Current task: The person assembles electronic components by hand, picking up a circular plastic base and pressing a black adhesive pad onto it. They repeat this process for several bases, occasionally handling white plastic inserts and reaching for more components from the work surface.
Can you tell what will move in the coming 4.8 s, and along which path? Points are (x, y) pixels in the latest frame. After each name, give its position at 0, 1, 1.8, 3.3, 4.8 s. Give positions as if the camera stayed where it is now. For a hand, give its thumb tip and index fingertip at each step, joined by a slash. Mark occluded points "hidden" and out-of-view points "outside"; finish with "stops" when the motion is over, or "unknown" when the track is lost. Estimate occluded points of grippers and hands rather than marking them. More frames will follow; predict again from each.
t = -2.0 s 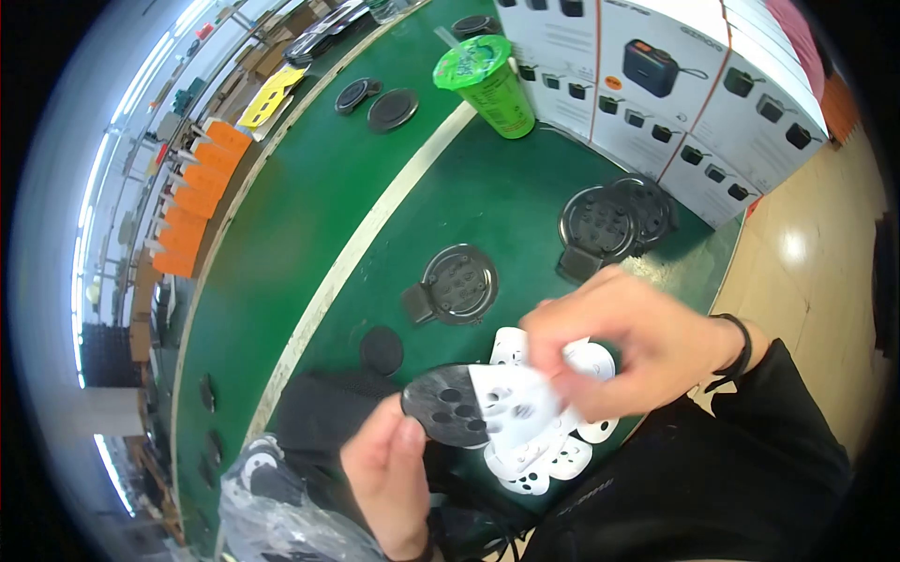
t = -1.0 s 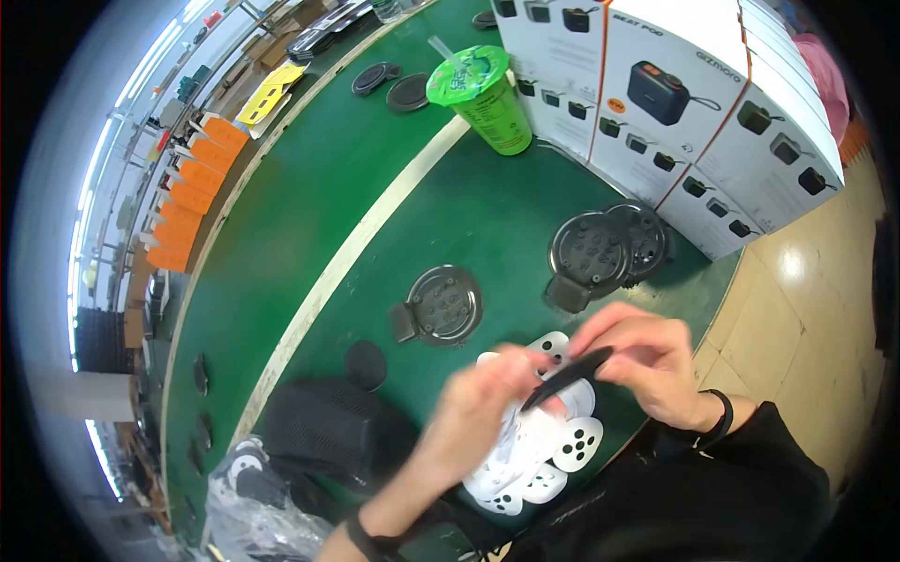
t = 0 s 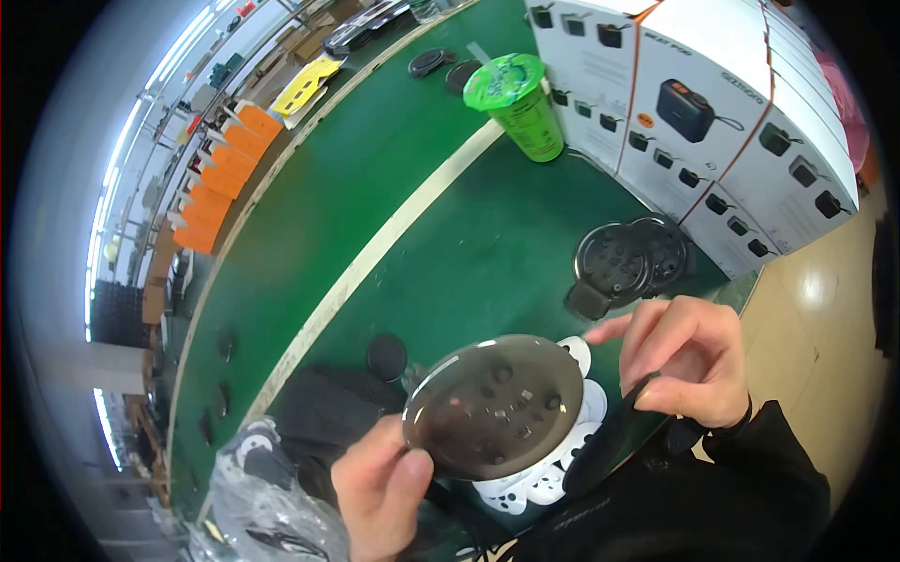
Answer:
black round adhesive pad: (610, 436) (482, 501) hidden hidden (495, 466)
smoky round plastic base: (492, 407) (454, 434) (509, 480) (523, 491) (474, 429)
left hand: (416, 457)/(419, 403) (436, 468)/(391, 393) (454, 526)/(447, 488) (424, 473)/(503, 458) (479, 478)/(420, 411)
right hand: (637, 407)/(637, 375) (537, 479)/(519, 459) (542, 524)/(542, 548) (548, 527)/(554, 545) (545, 454)/(547, 451)

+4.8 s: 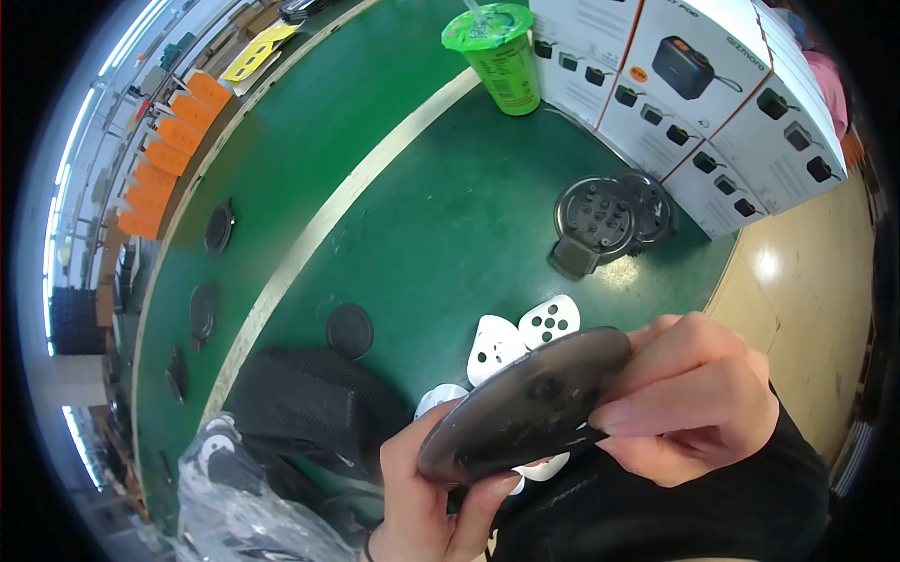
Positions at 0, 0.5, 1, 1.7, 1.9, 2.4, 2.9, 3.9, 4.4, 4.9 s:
black round adhesive pad: (541, 450) (529, 447) (497, 474) (507, 496) (497, 498) (445, 505) (342, 144) (278, 202) stops
smoky round plastic base: (523, 403) (521, 411) (493, 447) (504, 477) (501, 483) (441, 491) (350, 146) (286, 198) stops
clear plastic bag of pads: (253, 503) (253, 503) (253, 503) (253, 503) (253, 503) (253, 503) (253, 503) (238, 544) (261, 516) (260, 497)
stack of black and white adhesive pads: hidden hidden hidden hidden hidden hidden hidden hidden (264, 533) (290, 537)
left hand: (498, 465)/(414, 390) (509, 463)/(447, 397) (460, 483)/(423, 465) (419, 511)/(355, 419) (466, 496)/(428, 437) (440, 474)/(408, 416) (328, 547)/(245, 464) (336, 546)/(299, 532) (301, 560)/(275, 549) (327, 537)/(268, 542)
right hand: (593, 424)/(610, 418) (588, 425)/(603, 406) (545, 434)/(553, 425) (546, 518)/(501, 414) (542, 512)/(531, 440) (494, 484)/(496, 446) (354, 115)/(369, 132) outside (267, 508)/(235, 500) (267, 512)/(246, 512)

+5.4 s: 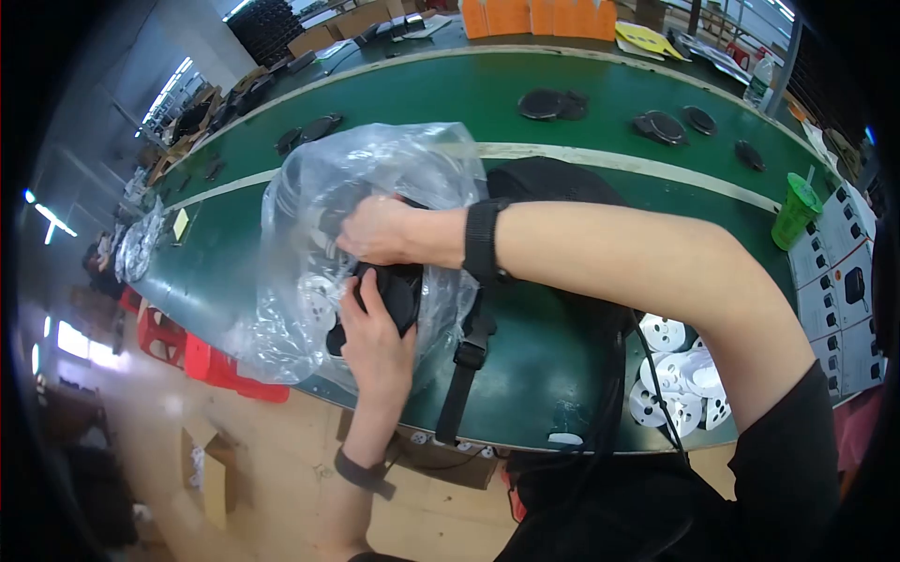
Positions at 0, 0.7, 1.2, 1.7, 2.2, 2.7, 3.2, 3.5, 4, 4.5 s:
clear plastic bag of pads: (363, 253) (349, 260) (350, 248) (327, 222) stops
stack of black and white adhesive pads: (382, 292) (350, 292) (353, 325) (690, 196) (681, 244) stops
black round adhesive pad: hidden hidden hidden hidden hidden (726, 269) (751, 249) (774, 287) (799, 289) (793, 312)
smoky round plastic base: (660, 126) (660, 126) (660, 126) (660, 126) (660, 126) (660, 126) (660, 126) (660, 126) (744, 154) (764, 193)
left hand: (401, 322)/(370, 273) (346, 332)/(321, 292) (365, 355)/(317, 334) (677, 257)/(716, 207) (649, 299)/(691, 228) (752, 289)/(772, 227) (759, 256)/(775, 178) (715, 95)/(716, 77) (738, 170)/(743, 148) (753, 194)/(755, 183)
right hand: (366, 246)/(362, 237) (365, 229)/(337, 214) (375, 269)/(350, 261) (741, 200)/(732, 153) (700, 275)/(712, 221) (729, 292)/(732, 254) (759, 263)/(763, 266) (786, 296)/(781, 291) (807, 300)/(800, 294) (799, 321)/(794, 319)

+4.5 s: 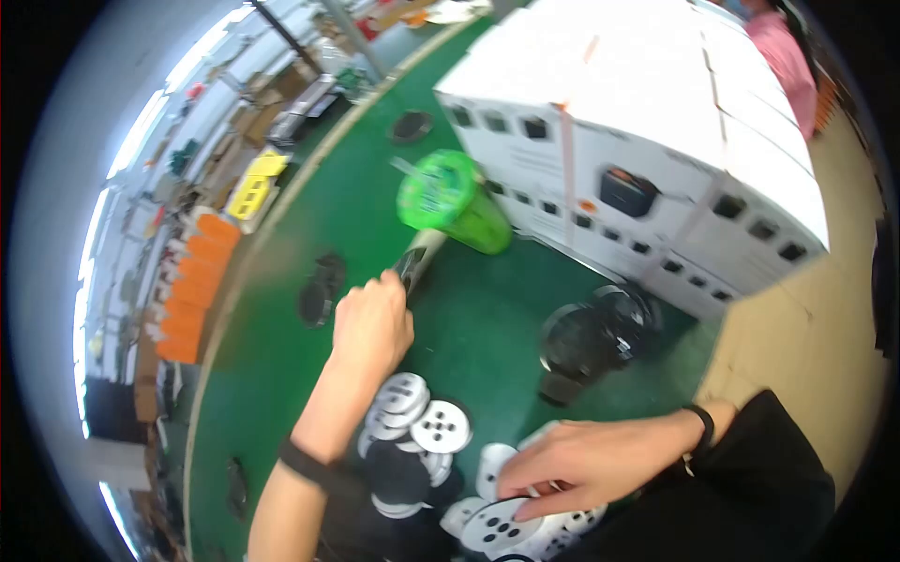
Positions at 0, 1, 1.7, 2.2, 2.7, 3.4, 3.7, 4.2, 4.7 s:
black round adhesive pad: (502, 525) outside outside outside outside stops
smoky round plastic base: (411, 264) (474, 338) stops
left hand: (395, 311)/(384, 294) outside outside outside outside outside outside outside outside
right hand: (524, 518)/(528, 495) outside outside outside outside outside outside outside outside

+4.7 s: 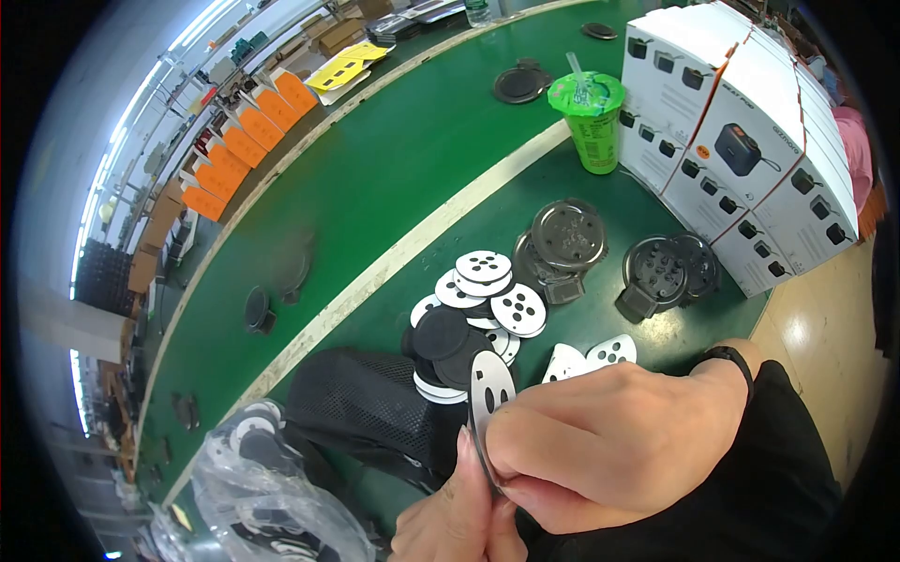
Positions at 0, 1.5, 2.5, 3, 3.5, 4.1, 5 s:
black round adhesive pad: (488, 419) (606, 420) (661, 346) (606, 355) (678, 435) (634, 448) (611, 473)
smoky round plastic base: (294, 270) (294, 270) (353, 219) (366, 132) (567, 352) (594, 400) (595, 427)
left hand: (479, 473)/(448, 415) (547, 420)/(550, 401) (366, 196)/(358, 175) (326, 116)/(330, 139) (513, 420)/(500, 333) (505, 463)/(475, 375) (521, 492)/(486, 411)
right hand: (523, 478)/(518, 463) (648, 414)/(594, 402) (676, 327)/(683, 312) (623, 334)/(632, 314) (671, 408)/(676, 374) (642, 421)/(643, 402) (643, 449)/(661, 453)

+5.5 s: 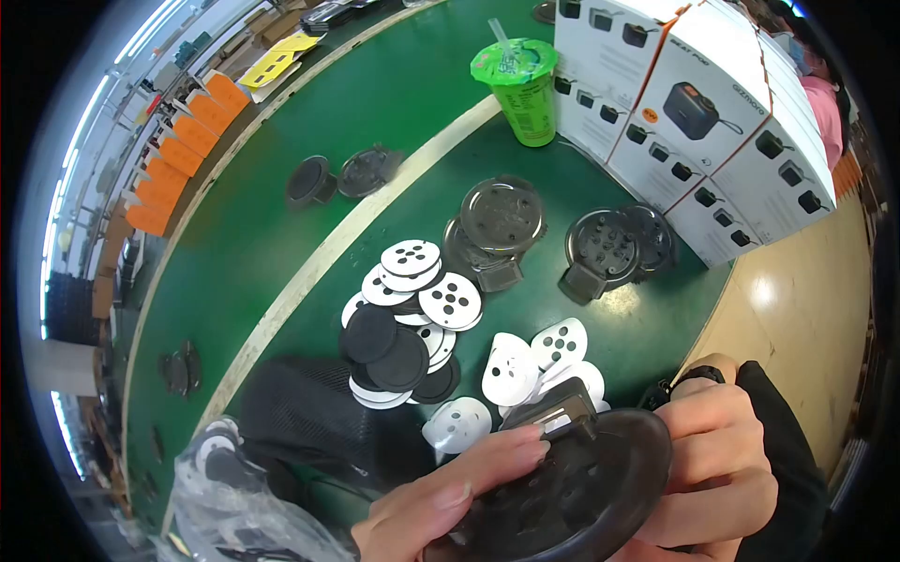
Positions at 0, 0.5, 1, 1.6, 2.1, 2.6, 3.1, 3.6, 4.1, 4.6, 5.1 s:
black round adhesive pad: (538, 487) (531, 479) (524, 471) (535, 451) (543, 455) (529, 448) (466, 421) (267, 200) (294, 156) stops
smoky round plastic base: (570, 489) (568, 486) (524, 434) (525, 416) (530, 421) (517, 426) (476, 409) (270, 202) (295, 160) stops
round adhesive pad with white backing: hidden hidden hidden hidden hidden hidden hidden (414, 256) (405, 264) (387, 360) (448, 433)
left hand: (380, 502)/(446, 403) (444, 487)/(528, 457) (487, 477)/(424, 392) (507, 475)/(470, 393) (483, 472)/(440, 410) (480, 477)/(427, 424) (423, 448)/(399, 395) (249, 205)/(255, 201) (268, 201)/(253, 174) (348, 377)/(246, 264) (401, 488)/(386, 430)
right hand: (593, 534)/outside (613, 502)/(617, 528) (564, 418)/(570, 437) (556, 444)/(566, 431) (556, 441)/(565, 430) (546, 448)/(615, 461) (540, 363)/(574, 245) (550, 301)/(548, 281) (399, 290)/(415, 252) (405, 322)/(424, 339) (459, 493)/(474, 484)

